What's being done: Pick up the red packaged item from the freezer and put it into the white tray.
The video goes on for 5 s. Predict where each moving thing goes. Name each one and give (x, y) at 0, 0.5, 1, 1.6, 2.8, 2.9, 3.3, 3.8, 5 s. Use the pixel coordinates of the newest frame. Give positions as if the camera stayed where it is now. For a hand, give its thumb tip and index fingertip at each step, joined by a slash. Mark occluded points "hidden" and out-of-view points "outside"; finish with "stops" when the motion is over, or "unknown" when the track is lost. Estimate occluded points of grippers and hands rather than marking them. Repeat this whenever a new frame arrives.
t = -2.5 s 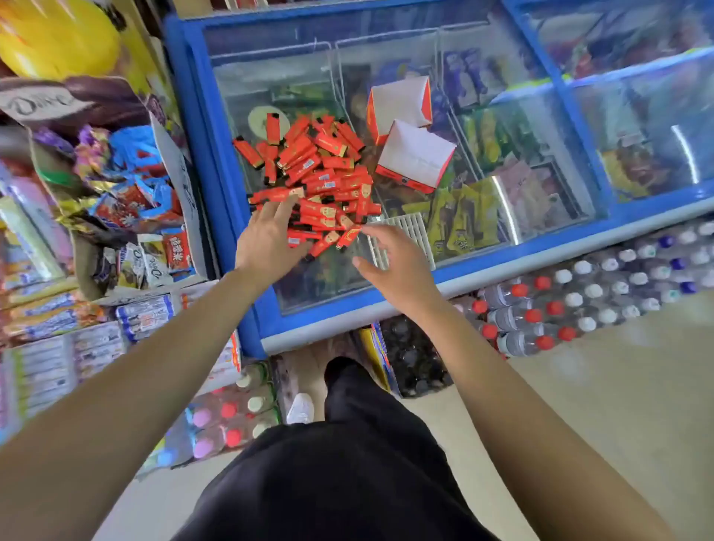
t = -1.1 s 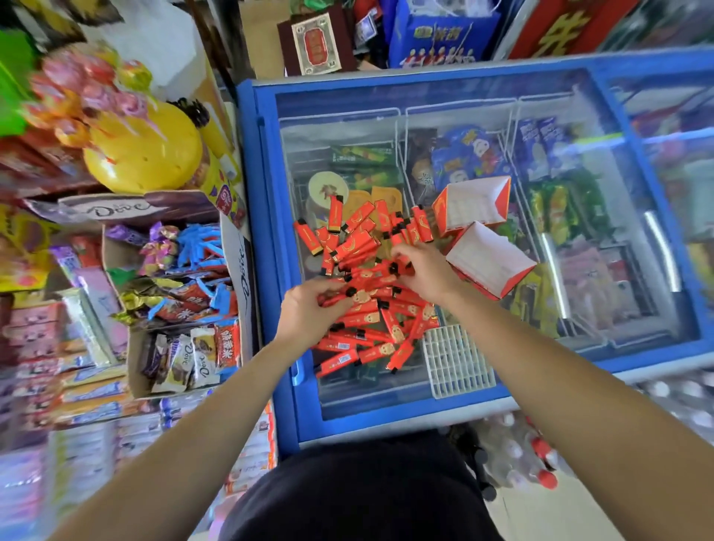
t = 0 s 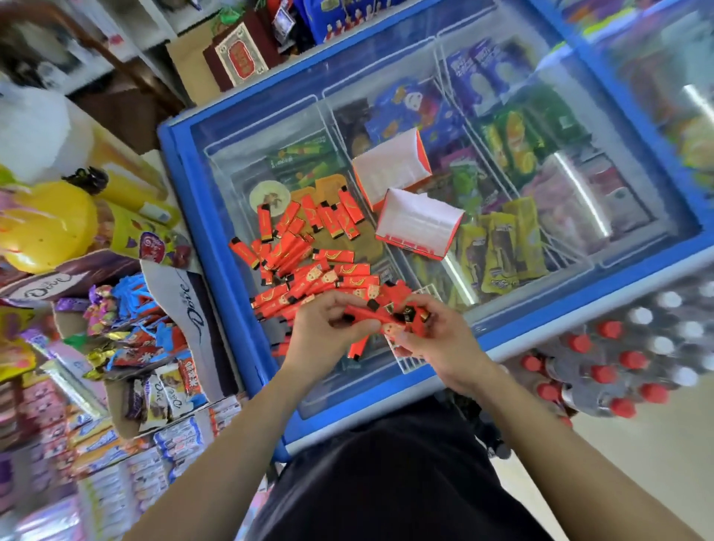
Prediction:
bunch of red lighters: (408, 317) (462, 313) (453, 316) (444, 317) (458, 326) (457, 326) (445, 326) (428, 328) hidden
bunch of red lighters: (359, 315) (342, 312) (369, 312) (375, 309) (384, 307) (384, 307) (385, 308) (389, 306) (318, 299)
left hand: (377, 324)/(365, 308) (352, 315)/(353, 296) (377, 319)/(372, 309) (404, 332)/(389, 298) (388, 321)/(384, 308) (389, 319)/(384, 305) (401, 314)/(402, 296) (410, 299)/(411, 283) (329, 299)/(312, 275)
right hand: (393, 337)/(396, 309) (451, 325)/(458, 306) (442, 329)/(449, 308) (435, 332)/(441, 308) (438, 334)/(443, 319) (437, 336)/(441, 319) (428, 341)/(431, 327) (414, 350)/(409, 325) (414, 193)/(415, 185)

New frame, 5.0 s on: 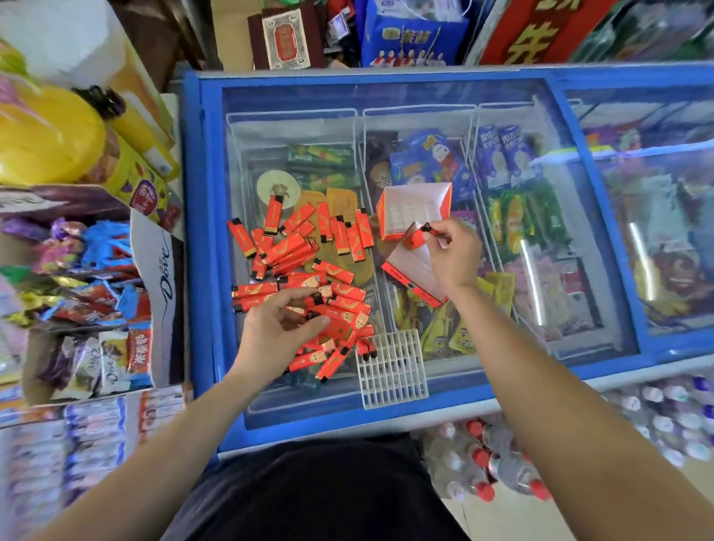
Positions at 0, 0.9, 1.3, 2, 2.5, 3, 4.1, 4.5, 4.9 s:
red and white cardboard display box: (417, 270) (420, 285) (425, 295) (440, 365) (443, 366) (464, 379) stops
bunch of red lighters: (316, 316) (318, 312) (322, 313) (363, 343) (375, 357) (382, 358) hidden hidden hidden
red lighter: (418, 235) (412, 257) (418, 261) (450, 332) (457, 338) stops
red lighter: hidden hidden hidden hidden hidden (400, 378) (482, 365) (463, 357) (463, 351)
left hand: (327, 319)/(317, 290) (324, 316)/(314, 288) (332, 316)/(324, 287) (369, 340)/(361, 310) (378, 357)/(377, 324) (394, 374)/(387, 333) (433, 345)/(438, 334) (433, 345)/(443, 338) (429, 340)/(437, 337)
right hand: (427, 239)/(430, 232) (418, 260)/(423, 251) (426, 264)/(432, 257) (457, 341)/(458, 327) (470, 347)/(472, 336) (397, 383)/(405, 341) (482, 371)/(483, 360) (466, 366)/(469, 359) (464, 365)/(470, 359)

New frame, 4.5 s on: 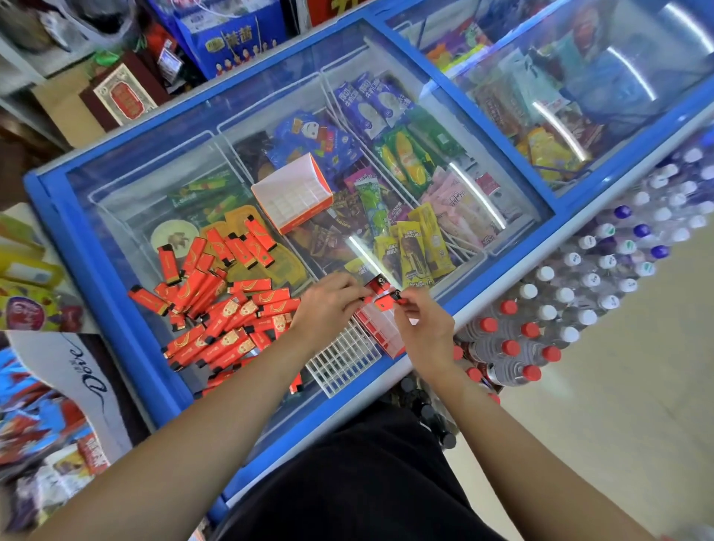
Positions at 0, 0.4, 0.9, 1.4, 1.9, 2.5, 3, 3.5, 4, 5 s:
red lighter: (387, 300) (387, 295) (381, 294) (375, 288) stops
bunch of red lighters: hidden hidden hidden hidden hidden hidden (263, 290) (255, 303) (276, 285) (300, 276)
bunch of red lighters: hidden hidden hidden hidden hidden hidden hidden (234, 375) (221, 325) (263, 294)
left hand: (363, 303)/(368, 293) (358, 301)/(362, 295) (366, 302)/(365, 288) (370, 300)/(364, 288) (326, 305)/(330, 288) (293, 396)/(241, 364) (273, 380)/(236, 360) (246, 379)/(223, 360) (231, 328)/(212, 309) (255, 301)/(265, 286)
right hand: (398, 307)/(397, 299) (399, 306)/(399, 298) (391, 299)/(390, 298) (384, 312)/(382, 295) (389, 333)/(386, 294) (292, 315)/(290, 296) (265, 306)/(262, 275) (259, 329)/(244, 275) (283, 311)/(288, 277) (303, 295)/(299, 281)

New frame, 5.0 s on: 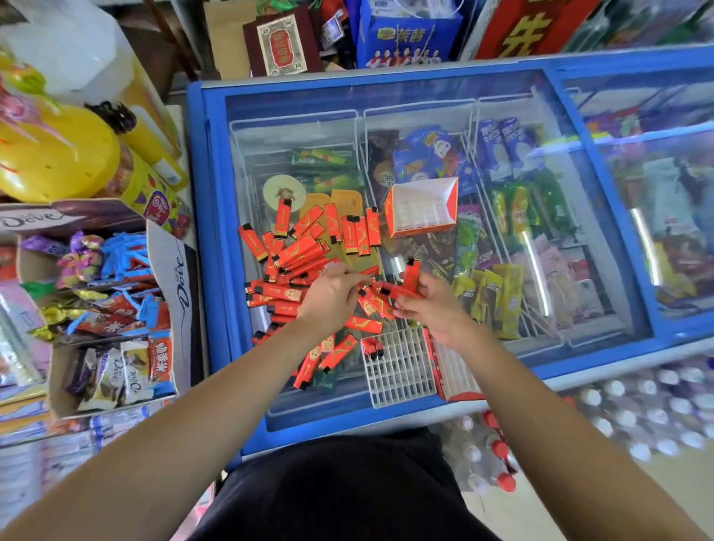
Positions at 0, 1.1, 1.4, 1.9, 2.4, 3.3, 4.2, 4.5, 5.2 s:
bunch of red lighters: (402, 287) (413, 352) (394, 352) (402, 349) (391, 337) (403, 348) (403, 347) (403, 347) hidden
bunch of red lighters: (359, 286) (322, 344) (337, 347) (357, 338) stops
left hand: (350, 288)/(364, 279) (343, 347)/(334, 334) (364, 353)/(351, 342) (387, 342)/(372, 330) (382, 343)/(373, 328) (379, 341)/(369, 327) stops
right hand: (397, 305)/(397, 290) (400, 358)/(417, 369) (388, 357)/(389, 350) (394, 349)/(389, 343) (387, 331)/(376, 331) (389, 354)/(399, 355) (388, 356)/(382, 348) (387, 345)/(381, 347) (386, 344)/(378, 351)

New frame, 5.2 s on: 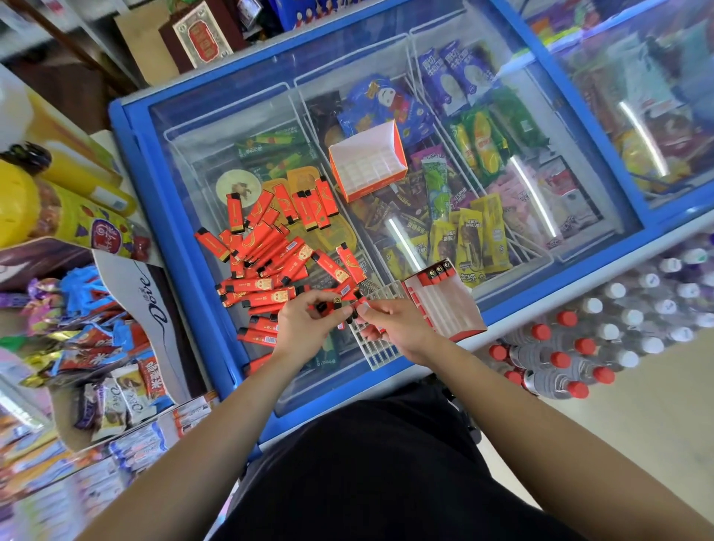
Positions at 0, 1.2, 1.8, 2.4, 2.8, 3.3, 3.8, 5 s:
red and white cardboard display box: (368, 161) (368, 161) (368, 161) (366, 162) (367, 186) (378, 256) (382, 257) (388, 251)
bunch of red lighters: (328, 306) (316, 308) (314, 316) (286, 306) (277, 306) (296, 308) (301, 281) (345, 262)
red lighter: (365, 309) (432, 298) (432, 288) (363, 188) (367, 198) (374, 240) (362, 249) (356, 249)
left hand: (348, 307)/(338, 300) (338, 307)/(328, 297) (336, 318)/(329, 301) (308, 303)/(299, 291) (299, 302)/(290, 291) (315, 306)/(309, 292) (315, 279)/(311, 264) (352, 265)/(355, 244)
right hand: (359, 308)/(355, 317) (433, 301)/(444, 299) (435, 295)/(440, 288) (378, 187)/(373, 173) (375, 193)/(367, 183) (386, 237)/(380, 223) (376, 247)/(370, 241) (411, 243)/(407, 237)

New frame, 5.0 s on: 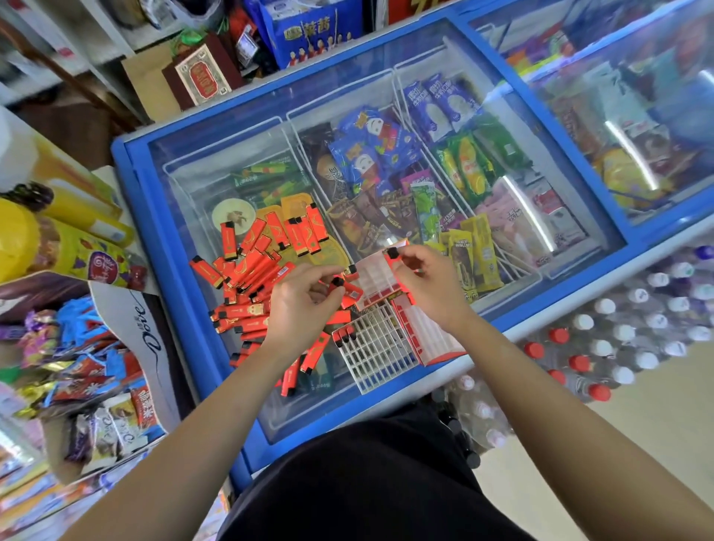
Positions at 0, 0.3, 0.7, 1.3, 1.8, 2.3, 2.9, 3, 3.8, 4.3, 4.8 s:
bunch of red lighters: (332, 286) (318, 291) (329, 297) (325, 294) (322, 296) (322, 299) hidden hidden hidden hidden hidden
red lighter: (394, 259) (375, 263) (365, 264) (359, 267) (358, 266) stops
red lighter: hidden hidden hidden hidden hidden hidden (321, 296) (339, 302) (364, 321) (353, 331) (355, 329)
left hand: (340, 289)/(342, 268) (327, 294)/(332, 277) (335, 297)/(352, 258) (329, 297)/(346, 264) (322, 300)/(341, 268) (319, 303)/(338, 274) (325, 304)/(326, 283) (334, 312)/(332, 291) (353, 341)/(350, 321) (349, 344)/(347, 323) (296, 367)/(287, 340)
right hand: (397, 266)/(393, 259) (381, 266)/(377, 252) (375, 269)/(367, 256) (365, 255)/(367, 271) (364, 257)/(367, 258) (360, 265)/(364, 259) (352, 306)/(349, 285) (343, 315)/(340, 291) (369, 325)/(368, 302) (361, 336)/(351, 319) (363, 319)/(354, 302)

